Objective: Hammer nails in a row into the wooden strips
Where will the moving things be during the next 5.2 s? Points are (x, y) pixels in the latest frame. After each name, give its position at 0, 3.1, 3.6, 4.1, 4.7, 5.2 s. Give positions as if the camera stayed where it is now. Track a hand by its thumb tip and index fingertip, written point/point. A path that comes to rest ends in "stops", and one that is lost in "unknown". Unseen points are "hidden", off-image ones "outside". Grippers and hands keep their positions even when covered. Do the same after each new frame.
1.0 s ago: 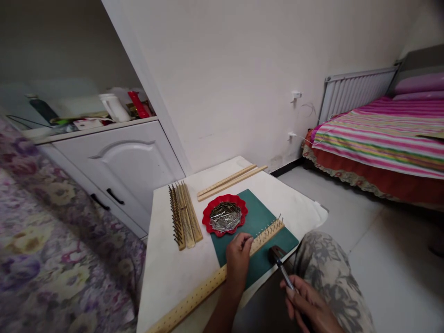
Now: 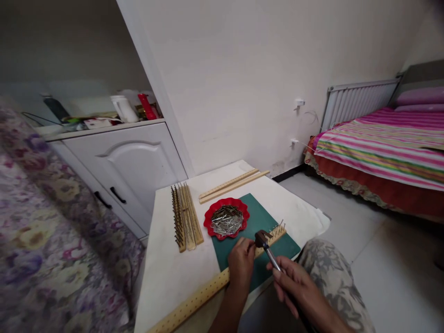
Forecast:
claw hammer: (273, 262) hidden hidden hidden (288, 254) (295, 253)
steel nail: hidden hidden hidden (229, 237) (275, 268) (285, 257)
left hand: (253, 245)/(256, 249) (224, 230)/(225, 234) (222, 227)/(223, 232) (227, 230)/(225, 232) (269, 265)/(266, 268) (281, 266)/(287, 272)

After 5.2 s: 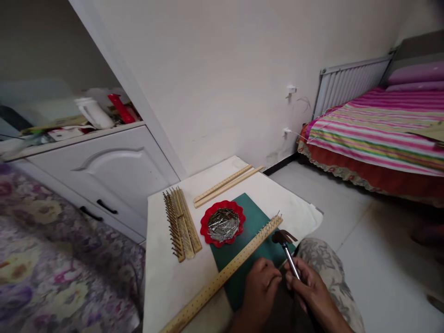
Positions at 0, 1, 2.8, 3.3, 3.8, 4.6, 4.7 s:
claw hammer: (291, 263) (290, 261) hidden (275, 275) (272, 263) (278, 257) (277, 258)
steel nail: (282, 266) (257, 239) hidden hidden hidden hidden hidden
steel nail: hidden hidden hidden hidden (226, 244) (274, 278) (273, 278)
left hand: (279, 276)/(284, 281) (256, 240)/(260, 242) (226, 234)/(223, 237) (218, 236)/(218, 238) (223, 251)/(224, 255) (271, 287)/(274, 291) (272, 283)/(275, 287)

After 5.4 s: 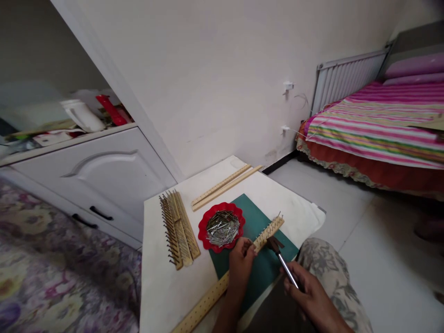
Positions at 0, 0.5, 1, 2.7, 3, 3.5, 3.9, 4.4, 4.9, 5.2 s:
claw hammer: (287, 269) (287, 270) (286, 271) (278, 287) hidden hidden hidden (285, 266) (284, 271) (287, 270)
steel nail: hidden hidden hidden hidden hidden hidden hidden (275, 282) (268, 295) (255, 250)
left hand: (254, 246)/(253, 247) (252, 242)/(255, 246) (252, 242)/(255, 246) (249, 254)/(255, 252) (235, 252)/(239, 252) (222, 241)/(223, 244) (224, 245)/(227, 248) (268, 286)/(273, 291) (270, 274)/(269, 278) (254, 251)/(256, 254)
right hand: (285, 284)/(279, 274) (284, 285)/(281, 278) (283, 285)/(279, 277) (278, 305)/(278, 308) unknown

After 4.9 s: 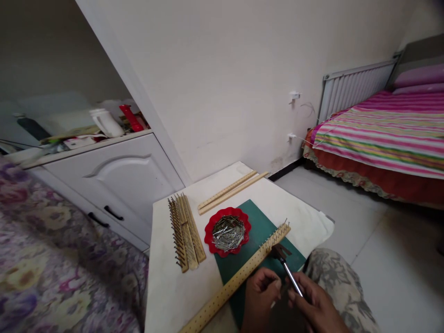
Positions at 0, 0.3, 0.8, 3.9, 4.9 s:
claw hammer: (291, 277) (295, 277) (295, 277) (285, 292) (293, 273)
steel nail: (275, 302) (261, 255) (261, 251) hidden hidden
steel nail: hidden hidden hidden (240, 247) (257, 262)
left hand: (277, 280)/(276, 284) (260, 255)/(263, 259) (261, 252)/(264, 256) (238, 255)/(242, 256) (257, 264)/(259, 267)
right hand: (289, 289)/(287, 288) (292, 288)/(289, 284) (293, 289)/(289, 287) (284, 307)/(281, 305) (287, 283)/(286, 282)

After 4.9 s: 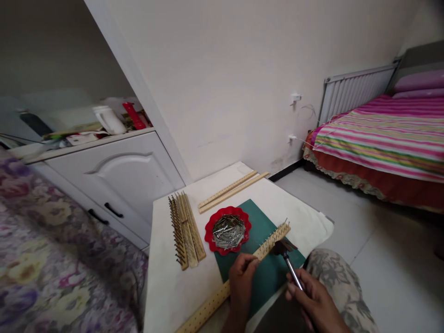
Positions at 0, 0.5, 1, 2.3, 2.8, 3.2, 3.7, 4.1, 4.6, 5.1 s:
claw hammer: (293, 272) (292, 275) (275, 265) hidden hidden hidden (290, 281) stops
steel nail: (257, 261) (256, 252) (257, 252) hidden hidden hidden hidden hidden hidden hidden
steel nail: hidden hidden hidden hidden hidden (238, 246) (285, 296) (279, 289) (259, 257) (259, 256)
left hand: (258, 262)/(259, 265) (255, 252)/(258, 256) (256, 252)/(259, 256) (229, 248)/(235, 247) (222, 242)/(224, 245) (236, 253)/(240, 256) (287, 303)/(286, 307) (277, 286)/(276, 293) (258, 256)/(262, 262) (257, 256)/(261, 262)
right hand: (287, 281)/(286, 281) (286, 285)/(287, 283) (275, 271)/(272, 276) unknown

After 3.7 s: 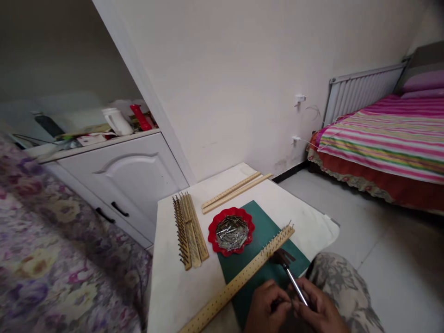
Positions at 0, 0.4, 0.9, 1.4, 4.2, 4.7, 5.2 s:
steel nail: (289, 299) (283, 291) (263, 258) (263, 258) hidden hidden hidden
left hand: (291, 306)/(290, 310) (281, 288)/(280, 295) (262, 257)/(265, 263) (261, 257)/(265, 263) (230, 247)/(231, 248) (230, 245)/(234, 249) (249, 284)/(252, 286)

